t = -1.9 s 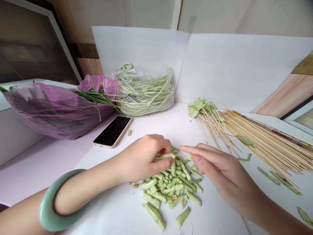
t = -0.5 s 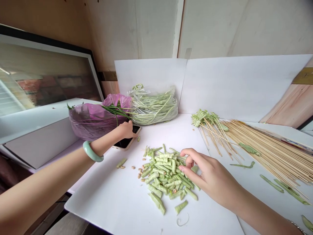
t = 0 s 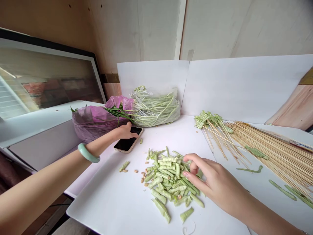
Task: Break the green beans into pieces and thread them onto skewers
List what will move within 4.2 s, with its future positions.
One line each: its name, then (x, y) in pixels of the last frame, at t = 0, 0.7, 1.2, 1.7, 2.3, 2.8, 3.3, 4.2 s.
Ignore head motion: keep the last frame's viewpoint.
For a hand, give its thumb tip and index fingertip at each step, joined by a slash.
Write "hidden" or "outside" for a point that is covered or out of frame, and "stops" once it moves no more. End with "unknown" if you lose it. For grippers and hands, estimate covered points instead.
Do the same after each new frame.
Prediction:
left hand: (135, 132)/(133, 129) (128, 132)/(126, 133) (126, 135)/(127, 131) (122, 136)/(128, 136) (118, 136)/(126, 139) (118, 138)/(122, 146) (119, 135)/(126, 138) (116, 138)/(125, 138)

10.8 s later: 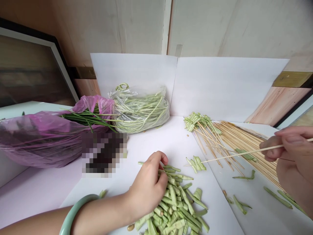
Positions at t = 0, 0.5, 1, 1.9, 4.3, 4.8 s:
bamboo skewer with green bean pieces: (235, 155) (235, 163) (226, 166) (213, 179) hidden hidden
short green bean piece: hidden hidden (163, 162) (158, 156) (167, 157) (166, 156)
left hand: (159, 174)/(167, 167) (162, 172)/(166, 163) (167, 159)/(169, 157) (159, 156)/(162, 149) (170, 163)/(161, 156) (167, 160)/(159, 142)
right hand: (274, 131)/(278, 137) (203, 162)/(201, 166) (201, 154)/(198, 160) (203, 170)/(199, 177) unknown

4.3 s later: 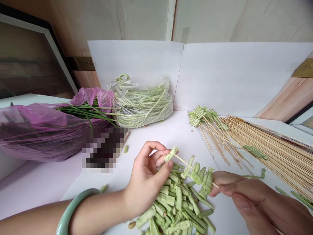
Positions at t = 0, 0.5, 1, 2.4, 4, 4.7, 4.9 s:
bamboo skewer with green bean pieces: hidden hidden (214, 190) (230, 165) hidden (218, 168) (217, 169)
short green bean piece: (171, 154) (170, 153) (171, 154) (175, 158) (175, 163) stops
left hand: (174, 161)/(164, 153) (171, 158)/(162, 137) (173, 158)/(165, 140) (177, 158)/(167, 150) (181, 165)/(166, 158) stops

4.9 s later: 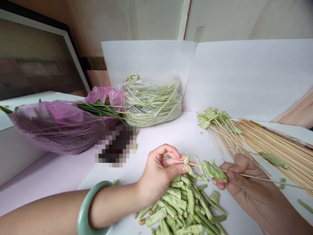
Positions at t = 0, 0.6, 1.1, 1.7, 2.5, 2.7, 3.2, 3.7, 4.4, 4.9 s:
bamboo skewer with green bean pieces: (234, 174) (233, 174) (236, 178) (240, 178) (246, 163) (246, 163) (240, 174) (240, 179) (241, 181) (240, 187)
short green bean piece: (188, 165) (189, 163) (188, 164) (194, 168) (205, 158) (205, 157) (199, 164) (197, 165) (198, 167) (195, 169)
short green bean piece: hidden hidden hidden hidden (183, 171) (181, 157) (183, 159) (183, 160) (183, 160) (185, 164)
left hand: (195, 168)/(179, 160) (195, 166)/(179, 154) (196, 164)/(186, 159) (197, 166)/(187, 161) (183, 175)/(189, 172) (184, 160)/(181, 153) (189, 155)/(183, 152) (190, 157)/(183, 153) (192, 158)/(183, 154) (194, 161)/(184, 156)
right hand: (225, 169)/(239, 180) (226, 172)/(240, 182) (226, 179)/(238, 185) (228, 174)/(235, 182) (239, 154)/(241, 164) (240, 156)/(242, 166) (230, 168)/(232, 171) (227, 171)/(230, 174) (232, 181)/(235, 188) (231, 188)/(236, 196)

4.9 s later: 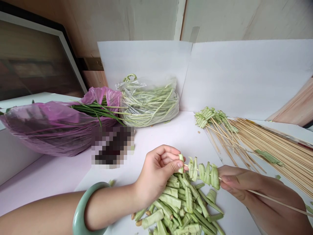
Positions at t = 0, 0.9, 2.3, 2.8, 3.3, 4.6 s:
bamboo skewer with green bean pieces: (235, 185) (235, 187) (224, 145) (227, 137) (223, 140) (223, 140)
short green bean piece: (191, 168) (188, 169) (177, 141) hidden hidden hidden
short green bean piece: (181, 163) (183, 166) (173, 141) hidden hidden hidden
left hand: (190, 161)/(180, 155) (191, 163)/(180, 156) (177, 148)/(165, 141) (175, 146)/(167, 144) (176, 148)/(169, 149) (178, 150)/(173, 153)
right hand: (226, 186)/(230, 194) (214, 180)/(220, 189) (253, 141)/(258, 154) (246, 141)/(247, 144) (255, 135)/(252, 137) unknown

